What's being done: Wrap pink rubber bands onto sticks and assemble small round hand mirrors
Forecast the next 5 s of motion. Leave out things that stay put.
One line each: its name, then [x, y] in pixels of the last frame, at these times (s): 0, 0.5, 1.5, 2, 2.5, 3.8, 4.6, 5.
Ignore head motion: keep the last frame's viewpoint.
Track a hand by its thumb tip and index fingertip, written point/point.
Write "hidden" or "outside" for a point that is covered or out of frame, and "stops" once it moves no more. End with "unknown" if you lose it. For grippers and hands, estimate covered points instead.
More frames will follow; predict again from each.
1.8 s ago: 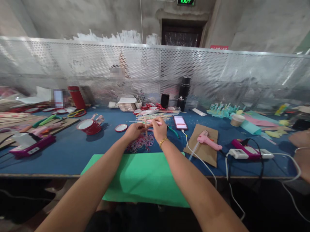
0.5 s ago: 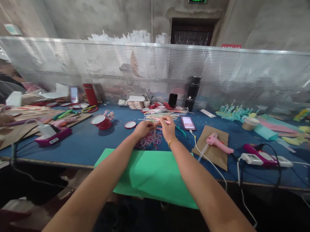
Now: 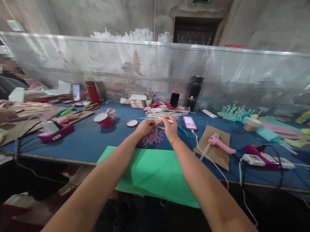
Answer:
flat wooden stick: [156, 126] [157, 127] [157, 128] [157, 128] [157, 128] [157, 128] [150, 122] [148, 119]
left hand: [157, 126]/[156, 128] [158, 126]/[156, 127] [159, 126]/[157, 128] [159, 126]/[156, 128] [158, 126]/[156, 128] [158, 126]/[157, 128] [151, 119]/[151, 122] unknown

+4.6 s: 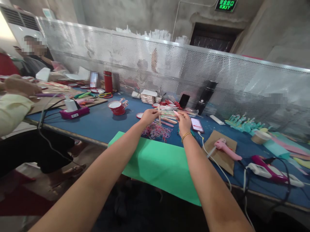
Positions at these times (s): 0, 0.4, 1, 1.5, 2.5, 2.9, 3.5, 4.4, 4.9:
flat wooden stick: [159, 116] [157, 113] [155, 109] [152, 106] [157, 112] [156, 110] [157, 113] [158, 106] [157, 106]
pink pen-shaped tool: [181, 115] [174, 119] [174, 118] [173, 116] [171, 118] [171, 117] [172, 118] [170, 119] [165, 123]
right hand: [179, 114]/[177, 113] [172, 120]/[171, 117] [173, 119]/[171, 118] [171, 117]/[169, 115] [169, 118]/[167, 118] [170, 117]/[167, 116] [173, 121]/[170, 118] [171, 121]/[168, 120] [169, 124]/[167, 123]

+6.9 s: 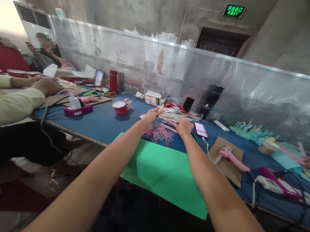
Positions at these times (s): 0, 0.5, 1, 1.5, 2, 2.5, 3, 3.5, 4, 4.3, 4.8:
flat wooden stick: [160, 110] [160, 110] [160, 110] [161, 112] [167, 115] [169, 115] [165, 111] [165, 112] [162, 112] [162, 113] [165, 122]
thin wooden pick: hidden hidden hidden hidden hidden hidden hidden hidden [170, 120] [179, 114] [179, 119]
left hand: [161, 112]/[162, 114] [161, 112]/[162, 114] [162, 112]/[162, 114] [166, 116]/[163, 118] [167, 118]/[162, 121] [172, 120]/[167, 122] [166, 113]/[165, 117] [165, 110]/[165, 117] [163, 113]/[162, 115] [166, 115]/[164, 116] [171, 118]/[167, 121]
right hand: [175, 124]/[175, 124] [175, 125]/[173, 125] [179, 121]/[178, 121] [175, 120]/[174, 120] [177, 117]/[177, 117] [181, 111]/[177, 116] [171, 114]/[174, 110] [172, 120]/[174, 116] [170, 122]/[169, 119] [181, 111]/[176, 113] [173, 114]/[174, 115]

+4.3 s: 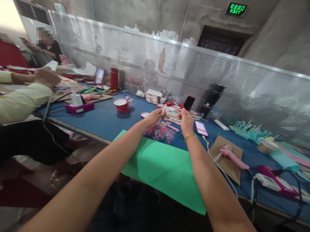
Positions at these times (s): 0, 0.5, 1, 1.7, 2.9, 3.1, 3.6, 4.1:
flat wooden stick: [164, 111] [166, 120] stops
left hand: [167, 113]/[166, 114] [172, 116]/[168, 119] stops
right hand: [183, 109]/[177, 111] [175, 112]/[175, 113] [172, 114]/[172, 116] stops

